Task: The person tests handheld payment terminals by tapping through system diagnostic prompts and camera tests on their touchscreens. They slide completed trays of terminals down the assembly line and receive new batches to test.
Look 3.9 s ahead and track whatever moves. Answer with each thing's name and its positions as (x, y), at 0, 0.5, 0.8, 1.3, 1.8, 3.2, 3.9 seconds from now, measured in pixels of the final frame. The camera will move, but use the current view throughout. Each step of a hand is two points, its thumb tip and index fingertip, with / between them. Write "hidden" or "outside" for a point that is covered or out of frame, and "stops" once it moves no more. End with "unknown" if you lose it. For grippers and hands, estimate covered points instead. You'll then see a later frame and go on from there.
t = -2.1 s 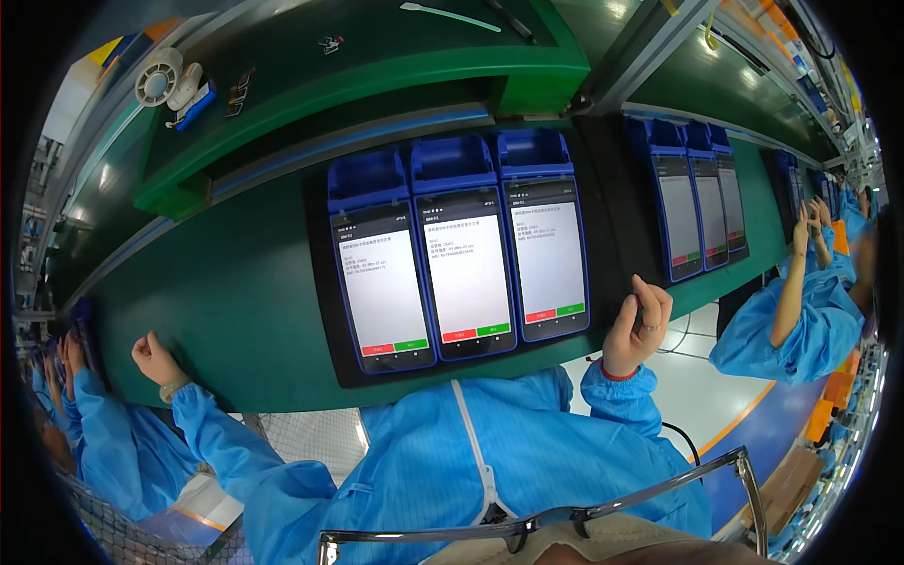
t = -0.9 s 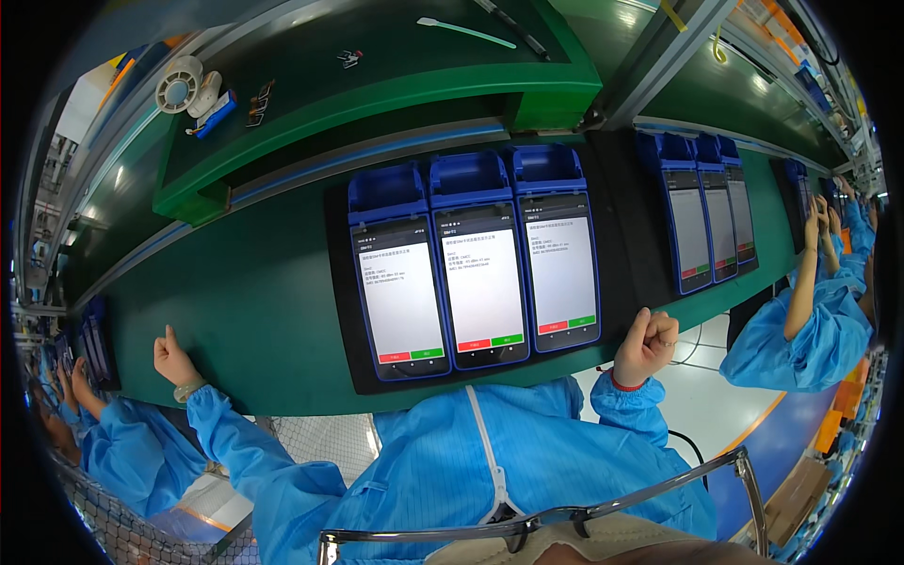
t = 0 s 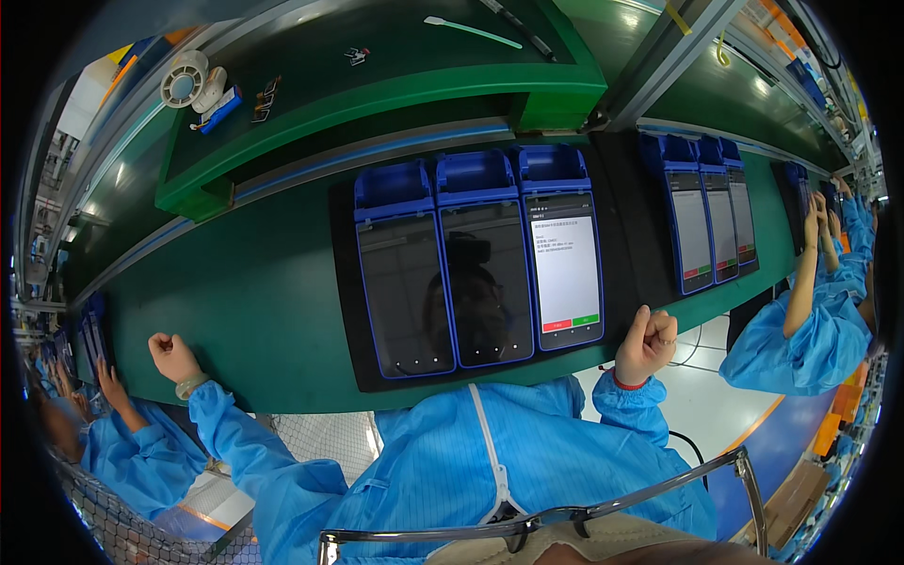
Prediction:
left hand: (171, 336)/(166, 338) (181, 334)/(176, 333) (275, 342)/(263, 331) (398, 365)/(343, 280) (393, 362)/(345, 282) (403, 352)/(349, 281) (412, 347)/(351, 281)

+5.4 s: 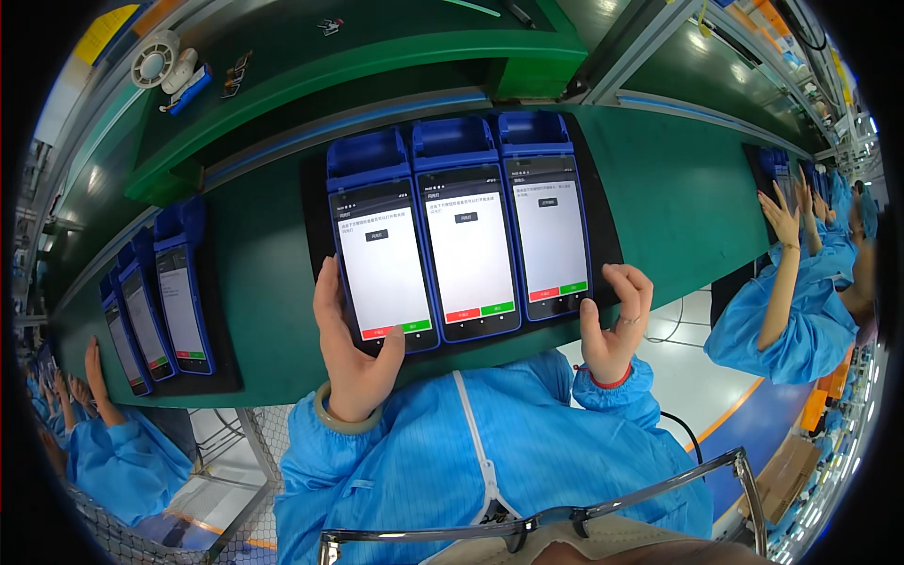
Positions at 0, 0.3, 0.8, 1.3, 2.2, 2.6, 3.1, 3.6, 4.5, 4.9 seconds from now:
black tray with three blue payment terminals: (144, 308) (144, 308) (144, 308) (144, 308) (144, 308) (144, 308) (144, 308) (148, 310) (175, 289) (188, 279)
left hand: (389, 329)/(333, 260) (381, 333)/(327, 261) (366, 340)/(321, 258) (371, 333)/(323, 260) (365, 337)/(317, 259) (118, 390)/(111, 374) (102, 349)/(112, 348) (107, 338)/(112, 331) unknown
right hand: (587, 303)/(605, 268) (579, 316)/(581, 293) (507, 344)/(500, 318) (563, 311)/(562, 286) (609, 280)/(616, 255) (632, 288)/(633, 262) (613, 297)/(619, 274) (563, 336)/(577, 311) (588, 313)/(599, 271) (691, 260)/(717, 236)

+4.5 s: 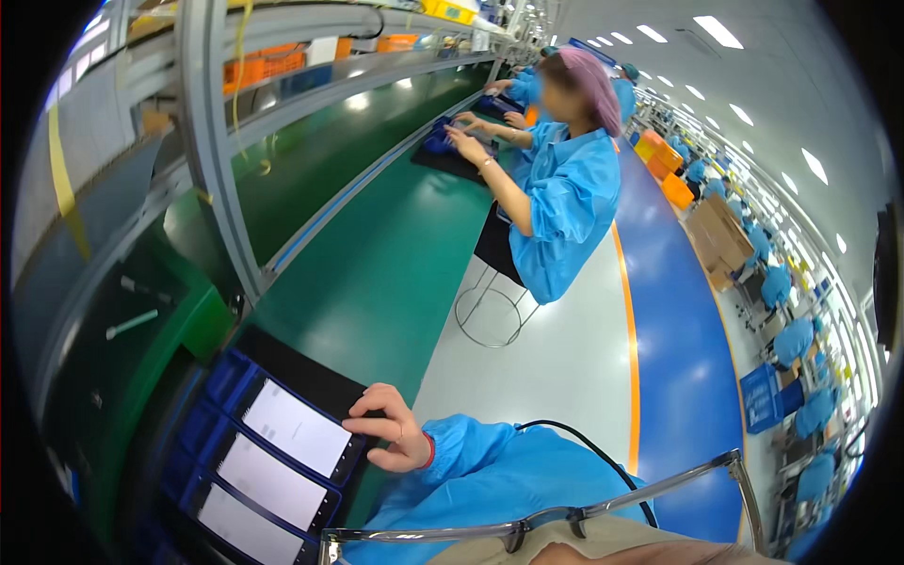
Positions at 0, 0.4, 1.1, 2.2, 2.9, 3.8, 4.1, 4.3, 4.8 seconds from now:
black tray with three blue payment terminals: hidden hidden hidden outside (238, 493) (243, 484) stops
right hand: (369, 452)/(346, 422) (385, 349)/(380, 315) (355, 519)/(328, 515) (361, 484)/(342, 480) (307, 406)/(285, 355) (264, 380)/(256, 373) (333, 447)/(299, 383) (341, 440)/(297, 394) (347, 502)/(320, 497)

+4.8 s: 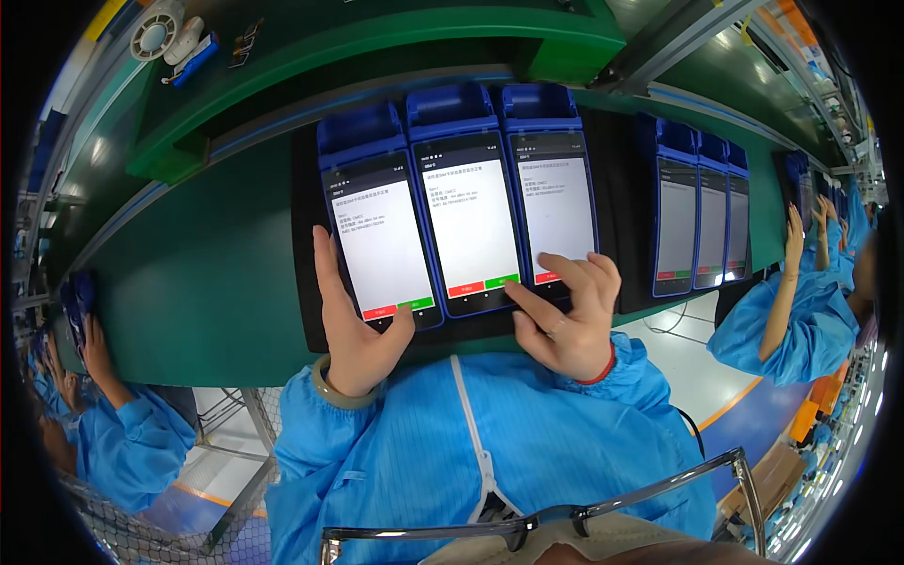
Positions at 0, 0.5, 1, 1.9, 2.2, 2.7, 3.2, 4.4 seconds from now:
left hand: (396, 308)/(324, 228) (405, 296)/(319, 223) (356, 290)/(291, 220) (373, 278)/(301, 214) (371, 272)/(321, 223) (365, 270)/(319, 224) (373, 277)/(315, 220) (380, 310)/(314, 230)
right hand: (527, 314)/(518, 289) (573, 284)/(581, 255) (576, 274)/(575, 283) (569, 268)/(578, 298) (571, 266)/(579, 294) unknown

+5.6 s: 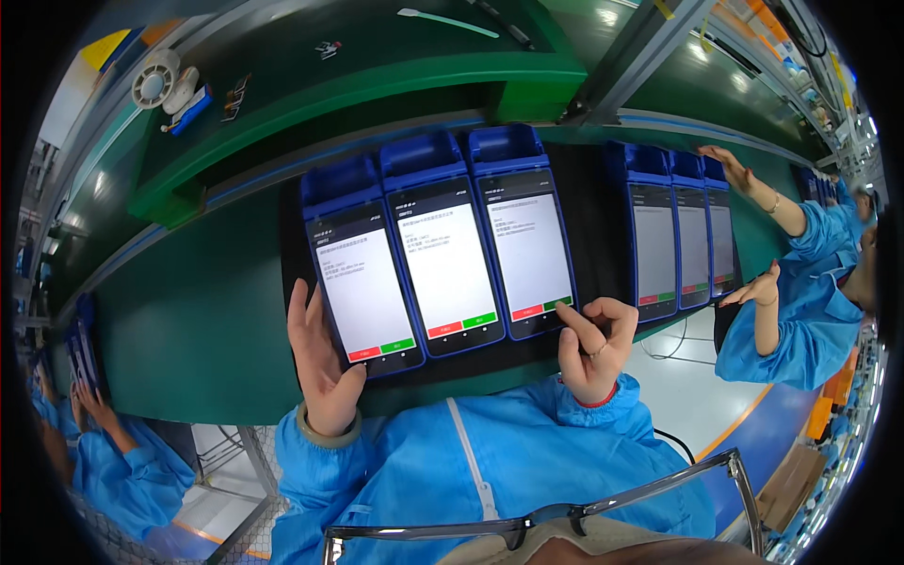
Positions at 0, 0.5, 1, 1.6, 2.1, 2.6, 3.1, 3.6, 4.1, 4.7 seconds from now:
left hand: (362, 363)/(299, 280) (388, 346)/(311, 278) (376, 349)/(303, 281) (367, 360)/(302, 282) stops
right hand: (562, 332)/(564, 308) (540, 336)/(533, 314) (581, 317)/(589, 291) (582, 318)/(589, 291) (581, 317)/(588, 292) (577, 315)/(584, 292) (576, 312)/(583, 291) (577, 311)/(577, 294) stops

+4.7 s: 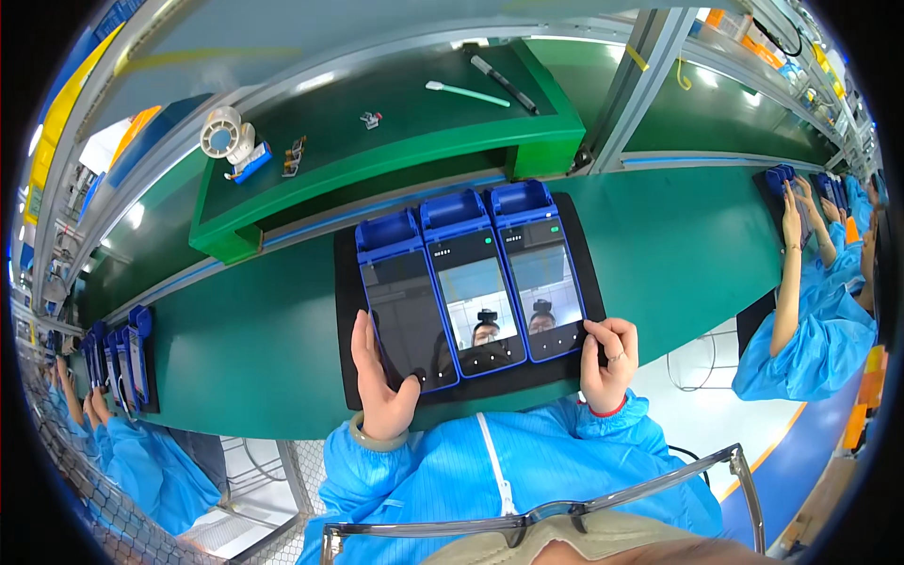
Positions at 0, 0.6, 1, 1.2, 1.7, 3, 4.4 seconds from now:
right hand: (590, 338)/(588, 325) (594, 339)/(591, 325) (564, 368)/(558, 349) (557, 370)/(550, 348) (510, 382)/(496, 360) (584, 351)/(579, 330) (614, 327)/(619, 303)

